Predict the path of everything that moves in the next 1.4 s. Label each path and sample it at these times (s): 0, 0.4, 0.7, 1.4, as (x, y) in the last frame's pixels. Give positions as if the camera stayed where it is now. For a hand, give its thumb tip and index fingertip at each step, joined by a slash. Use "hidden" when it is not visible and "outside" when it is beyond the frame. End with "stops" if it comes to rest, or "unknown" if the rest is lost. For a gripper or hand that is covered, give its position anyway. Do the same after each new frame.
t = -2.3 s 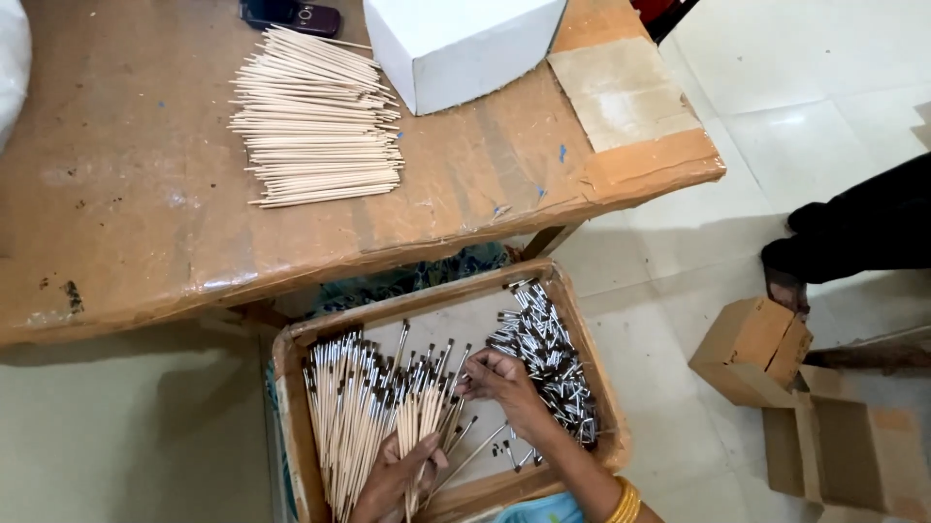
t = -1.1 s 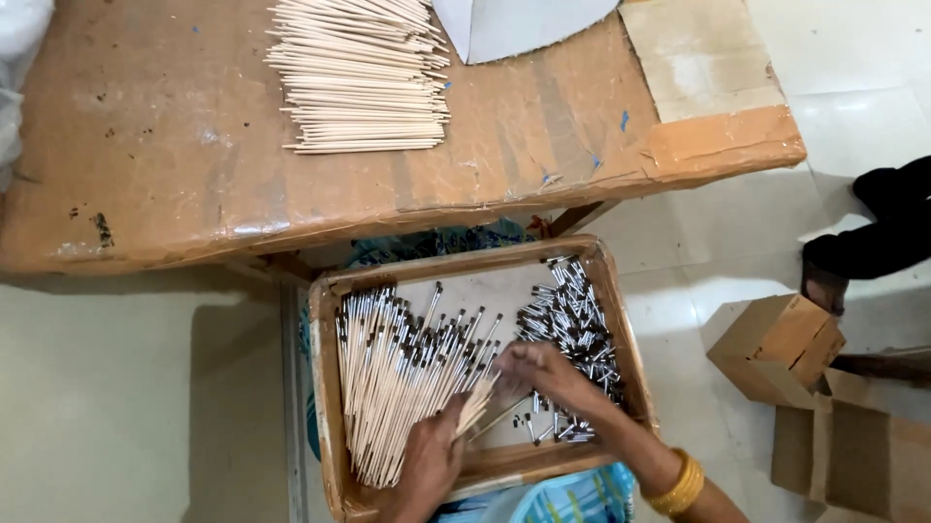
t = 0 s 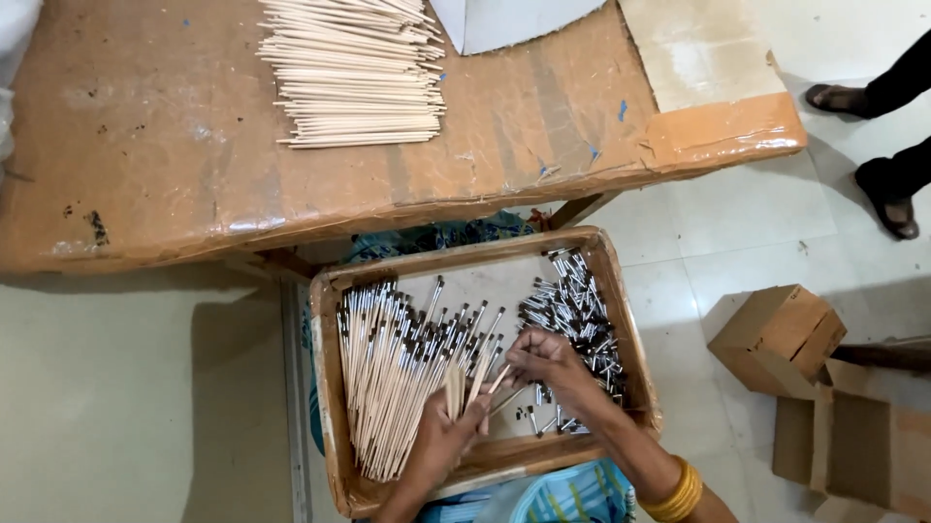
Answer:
small bunch of wooden sticks: (461, 392) (428, 400) (435, 396) (457, 387)
left hand: (482, 404)/(490, 404) (436, 413)/(444, 403) (464, 400)/(467, 378) (486, 399)/(489, 389)
right hand: (512, 356)/(510, 360) (548, 292)/(545, 283) (537, 296)/(534, 291) (518, 353)/(521, 355)

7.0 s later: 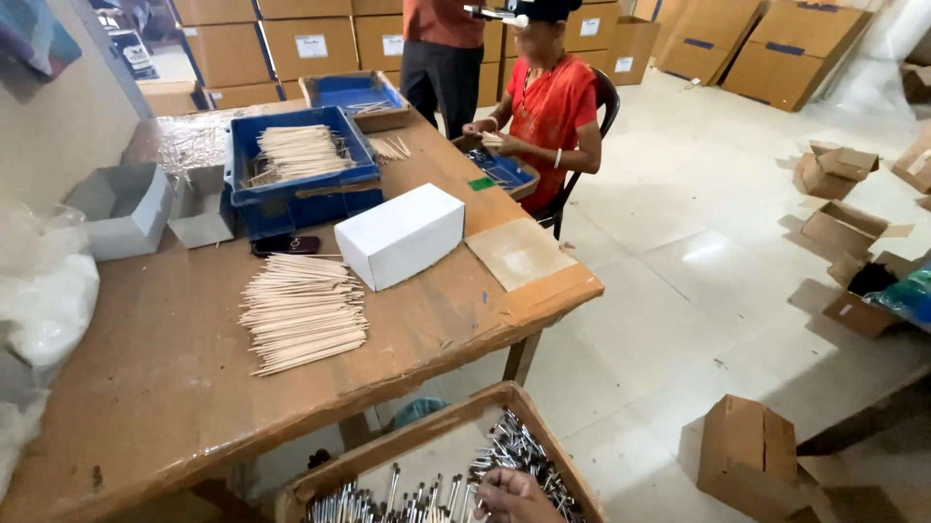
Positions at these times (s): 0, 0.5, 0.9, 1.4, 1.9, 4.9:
right hand: (483, 493)/(481, 493) (482, 497)/(486, 497) (474, 505)/(472, 493) (488, 429)/(477, 411) (470, 486)/(469, 489) (516, 218)/(555, 173)

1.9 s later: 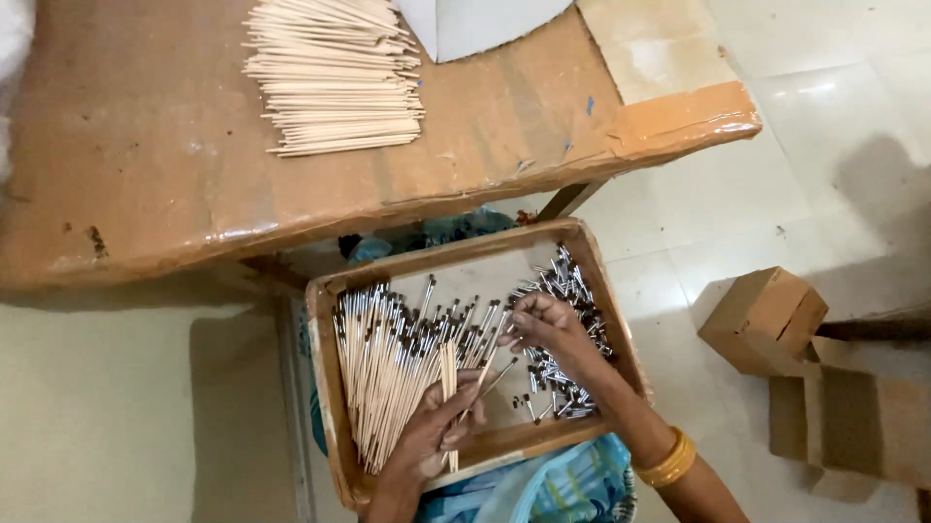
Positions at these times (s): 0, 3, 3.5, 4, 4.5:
small bunch of wooden sticks: (449, 389) hidden hidden (460, 369) (428, 383)
right hand: (520, 314)/(518, 316) outside outside (592, 250)/(586, 230) (534, 287)/(529, 283)

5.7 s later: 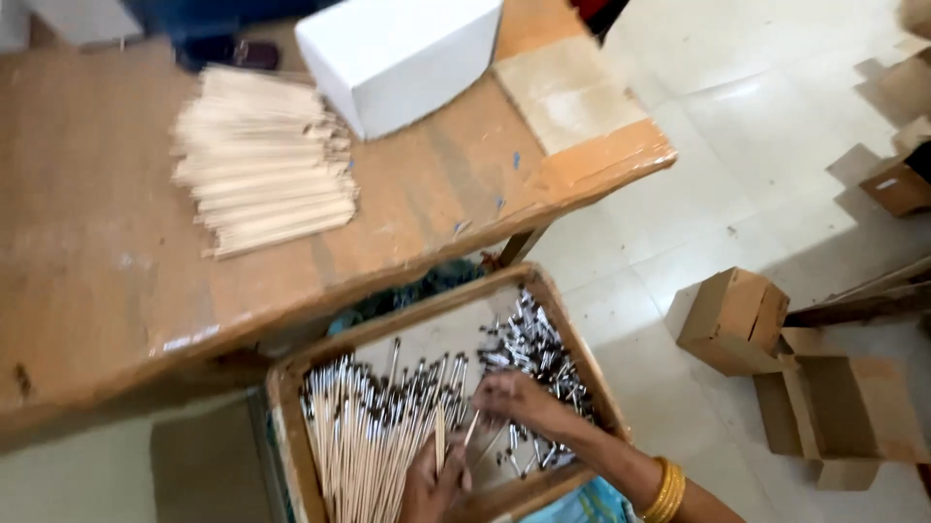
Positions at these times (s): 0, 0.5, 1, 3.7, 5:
small bunch of wooden sticks: (439, 439) (421, 443) (440, 445) hidden hidden
left hand: (460, 450)/(464, 436) (426, 460)/(431, 449) (458, 436)/(468, 424) (442, 479)/(454, 462) (397, 452)/(386, 432)
right hand: (478, 392)/(479, 401) (491, 330)/(484, 317) (496, 371)/(493, 376) (495, 326)/(500, 324) (276, 211)/(230, 142)

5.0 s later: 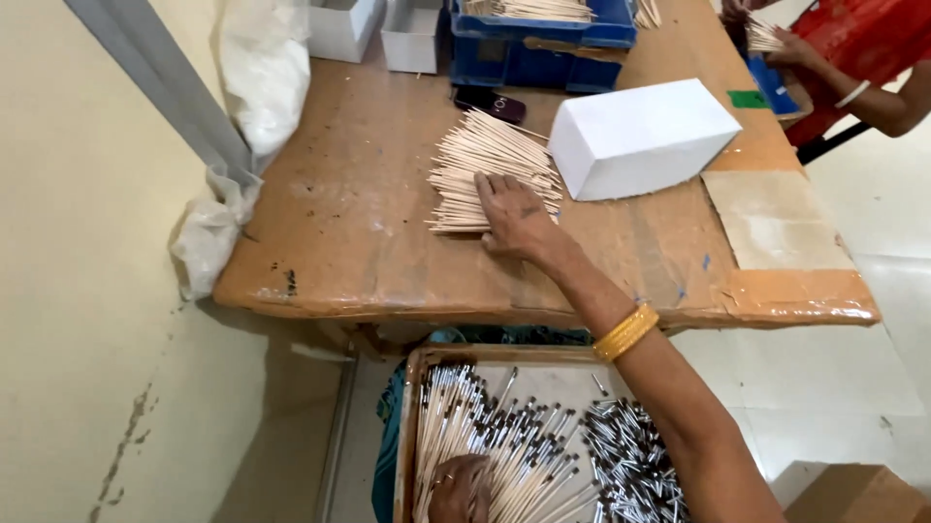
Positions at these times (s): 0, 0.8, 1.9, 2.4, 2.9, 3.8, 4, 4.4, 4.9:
white cardboard box: (640, 138) (640, 138) (640, 138) (640, 138) (640, 138) (648, 118) (630, 62) (483, 31) (491, 43)
thick bundle of wooden sticks: (487, 215) (489, 255) (697, 245) (666, 262) (771, 263) (771, 255) (790, 207) (706, 119) (673, 135)
left hand: (484, 482)/(483, 459) (487, 484)/(490, 471) (750, 269)/(741, 209) (679, 222)/(662, 201) (678, 198)/(633, 97) (662, 177)/(607, 103) (628, 115)/(570, 84) (501, 67)/(500, 58) (507, 73)/(512, 67)
right hand: (490, 235)/(483, 174) (496, 261)/(493, 251) (647, 286)/(655, 233) (656, 311)/(709, 243) (742, 249)/(759, 244) (758, 231)/(775, 239) (791, 178)/(808, 184) (701, 86)/(720, 90) (657, 108)/(674, 112)

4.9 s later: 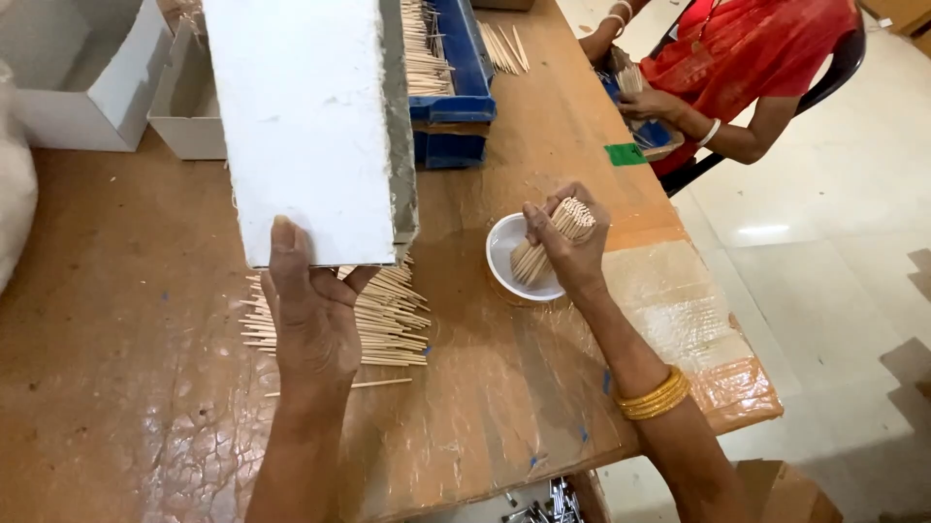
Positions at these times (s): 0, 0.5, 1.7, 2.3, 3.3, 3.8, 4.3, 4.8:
white cardboard box: (308, 128) (426, 134) (504, 231) stops
thick bundle of wooden sticks: (553, 240) (580, 234) (745, 461) outside outside outside outside outside
left hand: (282, 242)/(311, 200) (380, 232)/(355, 197) (607, 513)/(562, 439) outside outside outside outside outside
right hand: (530, 207)/(550, 211) (560, 199)/(579, 203) (749, 433)/(764, 443) outside (519, 521)/(520, 502) outside outside (541, 512)/(531, 496)

